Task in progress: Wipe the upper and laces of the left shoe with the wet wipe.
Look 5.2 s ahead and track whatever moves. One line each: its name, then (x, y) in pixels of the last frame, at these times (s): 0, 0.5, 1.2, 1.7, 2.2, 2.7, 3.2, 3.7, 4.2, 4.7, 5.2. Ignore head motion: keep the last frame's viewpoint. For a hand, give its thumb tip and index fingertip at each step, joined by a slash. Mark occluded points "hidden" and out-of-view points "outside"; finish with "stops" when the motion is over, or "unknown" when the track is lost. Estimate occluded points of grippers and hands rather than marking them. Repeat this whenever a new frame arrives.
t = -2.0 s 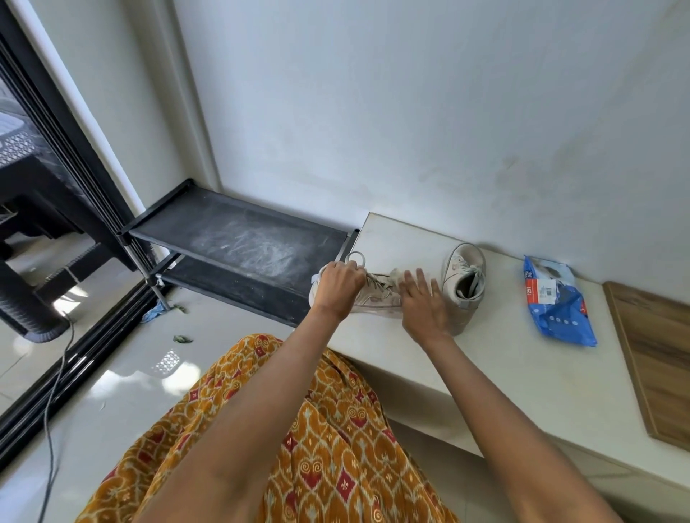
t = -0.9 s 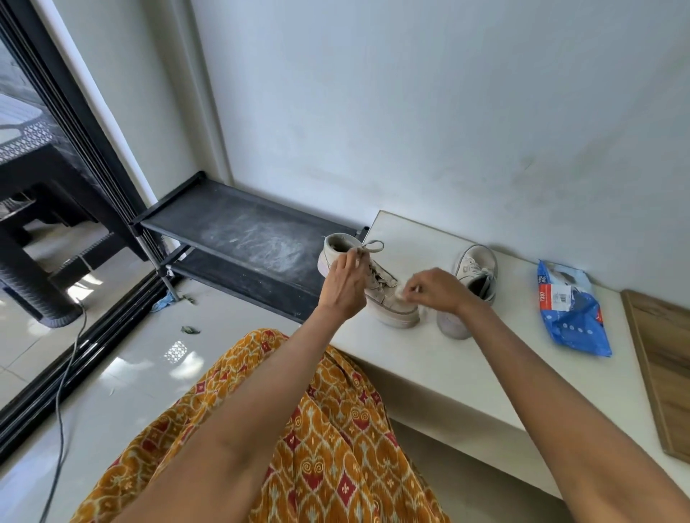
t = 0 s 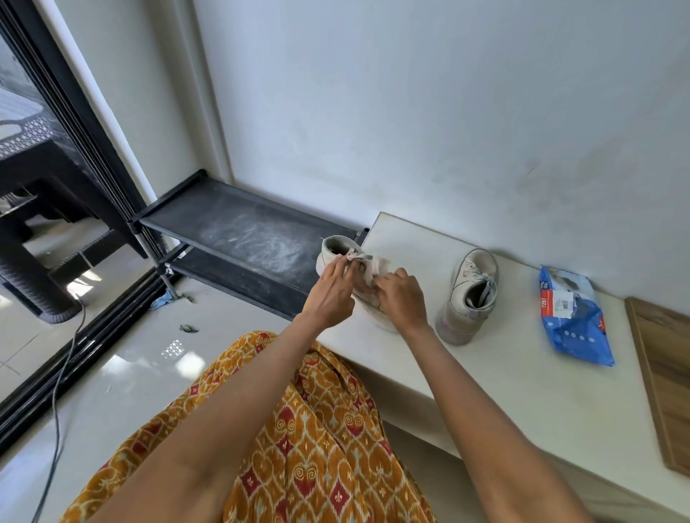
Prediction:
beige high-top sneaker: (360, 281) (366, 285) (382, 285) (382, 284) (380, 282) (384, 281) stops
white wet wipe: (374, 269) (381, 282) (398, 296) (390, 303) (375, 310) (384, 318) (405, 326) (405, 284) (410, 291) stops
left hand: (348, 292)/(353, 255) (352, 264)/(355, 250) (366, 277)/(376, 243) (361, 282)/(378, 249) (358, 281)/(379, 250) (355, 283)/(380, 249) (351, 282)/(383, 249) (370, 282)/(382, 250) (364, 282)/(386, 251) stops
right hand: (382, 296)/(377, 293) (379, 294)/(381, 291) (414, 322)/(408, 325) (404, 320)/(390, 315) (383, 327)/(379, 311) (387, 348)/(386, 319) (413, 350)/(413, 326) (405, 322)/(406, 290) (405, 329)/(409, 299) (392, 310)/(424, 296) (413, 315)/(405, 288)

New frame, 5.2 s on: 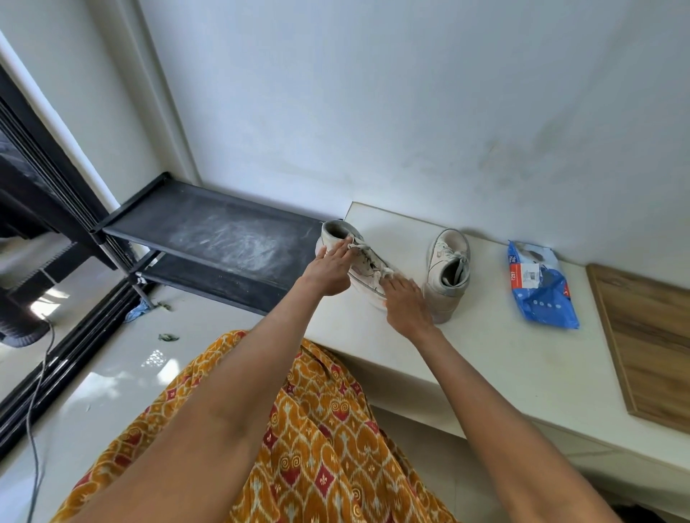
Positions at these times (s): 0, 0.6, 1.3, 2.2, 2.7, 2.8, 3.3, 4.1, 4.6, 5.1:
beige high-top sneaker: (361, 267) (360, 267) (358, 278) stops
white wet wipe: (385, 276) (388, 278) (357, 313) (362, 304) (352, 302) (359, 310) (364, 282) (383, 261) (366, 286) (374, 257)
right hand: (391, 300)/(381, 274) (383, 302)/(388, 286) (361, 311)/(374, 321) (366, 311)/(371, 309) (347, 325)/(346, 309) (362, 323)/(360, 319) (364, 292)/(368, 286) (381, 264)/(382, 271) (362, 303)/(360, 294) (381, 259)/(373, 263)

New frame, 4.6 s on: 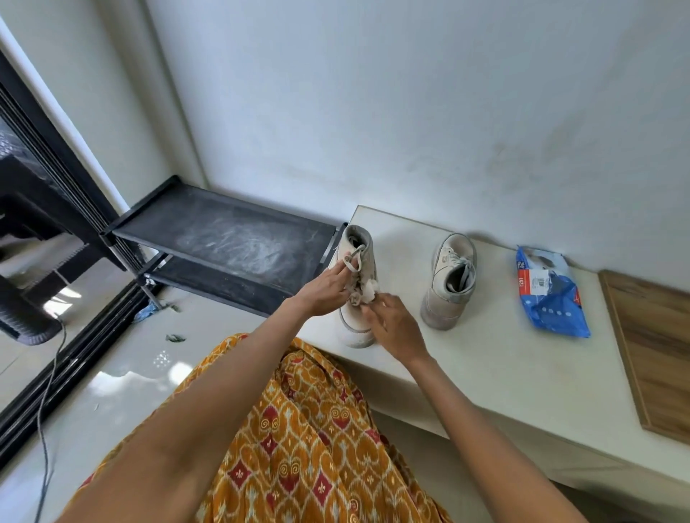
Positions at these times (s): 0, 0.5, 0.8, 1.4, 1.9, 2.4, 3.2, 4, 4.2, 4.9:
white wet wipe: (369, 291) (377, 261) (382, 292) (379, 319) (374, 285) (356, 304) (347, 323) (397, 265) (392, 255) (371, 238)
left hand: (347, 287)/(359, 252) (350, 287)/(361, 258) (356, 294)/(362, 262) (343, 287)/(358, 266) (362, 258)/(368, 250) (359, 262)/(361, 262) (356, 261)/(357, 263) (376, 273)/(381, 266) (360, 261)/(364, 257) (340, 253)/(342, 247)
right hand: (364, 308)/(363, 299) (384, 264)/(377, 268) (387, 295)/(376, 300) (390, 322)/(392, 313) (389, 290)/(387, 276) (361, 298)/(361, 296) (351, 323)/(343, 323) (414, 255)/(408, 247) (404, 249)/(400, 244) (376, 238)/(372, 240)

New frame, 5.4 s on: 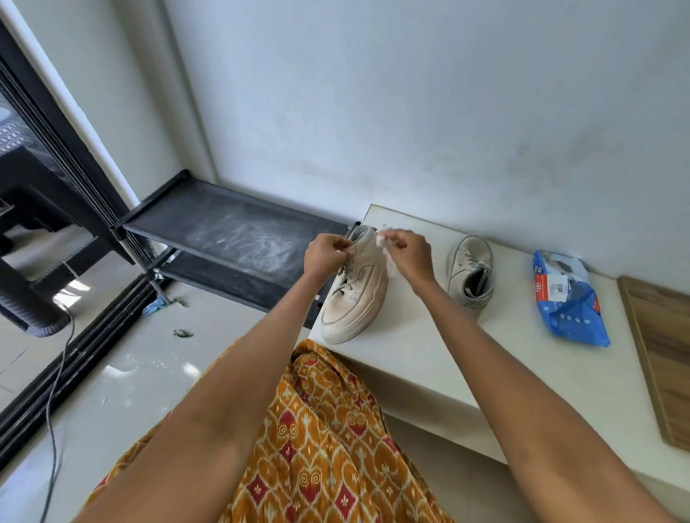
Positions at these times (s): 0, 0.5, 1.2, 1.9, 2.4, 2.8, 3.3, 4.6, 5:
beige high-top sneaker: (357, 287) (352, 290) (370, 300) (374, 303) (373, 302) (393, 301) (385, 306) (387, 307) (388, 283)
white wet wipe: (383, 240) (360, 252) (400, 249) (404, 280) (384, 326) (402, 263) (400, 278) (390, 286) (397, 217)
left hand: (353, 255)/(354, 249) (350, 252)/(354, 248) (380, 267)/(382, 260) (397, 270)/(387, 268) (392, 264)/(380, 277) (369, 269)/(366, 274) (360, 270)/(356, 275) (369, 261)/(363, 266) (386, 240)/(384, 242)
right hand: (383, 242)/(379, 236) (355, 279)/(346, 277) (402, 254)/(399, 248) (397, 286)/(401, 279) (388, 324)/(385, 318) (420, 253)/(413, 240) (402, 286)/(393, 279) (402, 286)/(403, 292) (406, 219)/(407, 221)

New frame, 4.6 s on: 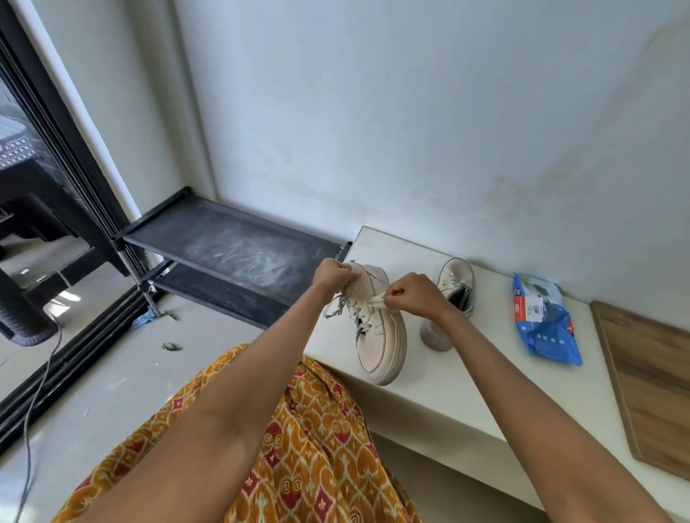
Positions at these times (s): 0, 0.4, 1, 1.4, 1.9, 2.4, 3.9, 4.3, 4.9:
beige high-top sneaker: (374, 321) (375, 297) (376, 292) (368, 291) (364, 290) (373, 256) (358, 256) stops
white wet wipe: (377, 301) (385, 237) (390, 227) (382, 248) (370, 276) (382, 244) (377, 206) (371, 216) (376, 214)
left hand: (358, 277)/(353, 282) (374, 257)/(372, 259) (377, 253)/(377, 250) (367, 251)/(365, 246) (360, 249)/(357, 246) (372, 243)/(376, 233) (365, 208)/(362, 222) (361, 216)/(355, 221) (364, 215)/(352, 221)
right hand: (388, 301)/(390, 307) (393, 239)/(395, 241) (400, 231)/(395, 222) (388, 248)/(385, 240) (372, 282)/(366, 284) (383, 252)/(386, 256) (381, 220)/(384, 200) (367, 234)/(363, 223) (388, 224)/(385, 207)

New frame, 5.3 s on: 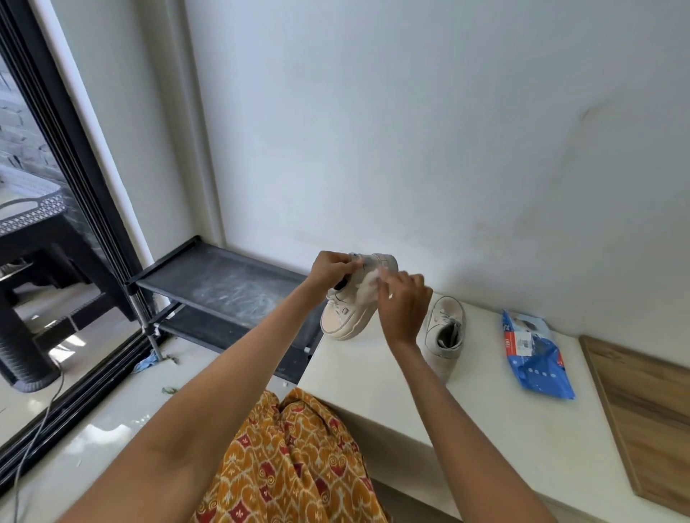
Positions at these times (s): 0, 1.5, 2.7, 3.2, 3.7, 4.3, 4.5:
beige high-top sneaker: (357, 299) (367, 330) (367, 331) (365, 326) (362, 322) (364, 326) (366, 326)
white wet wipe: (371, 281) (383, 351) (392, 345) (387, 322) (378, 348) (383, 342) (381, 357)
left hand: (362, 264)/(345, 273) (357, 353)/(374, 337) (353, 351)/(366, 348) (331, 350)/(351, 332) (350, 342)/(358, 331) (358, 348)/(360, 341) (360, 347)/(362, 341)
right hand: (385, 281)/(382, 273) (390, 348)/(385, 341) (394, 346)/(390, 350) (388, 320)/(379, 322) (374, 350)/(367, 360) (379, 340)/(376, 341) (379, 354)/(376, 363)

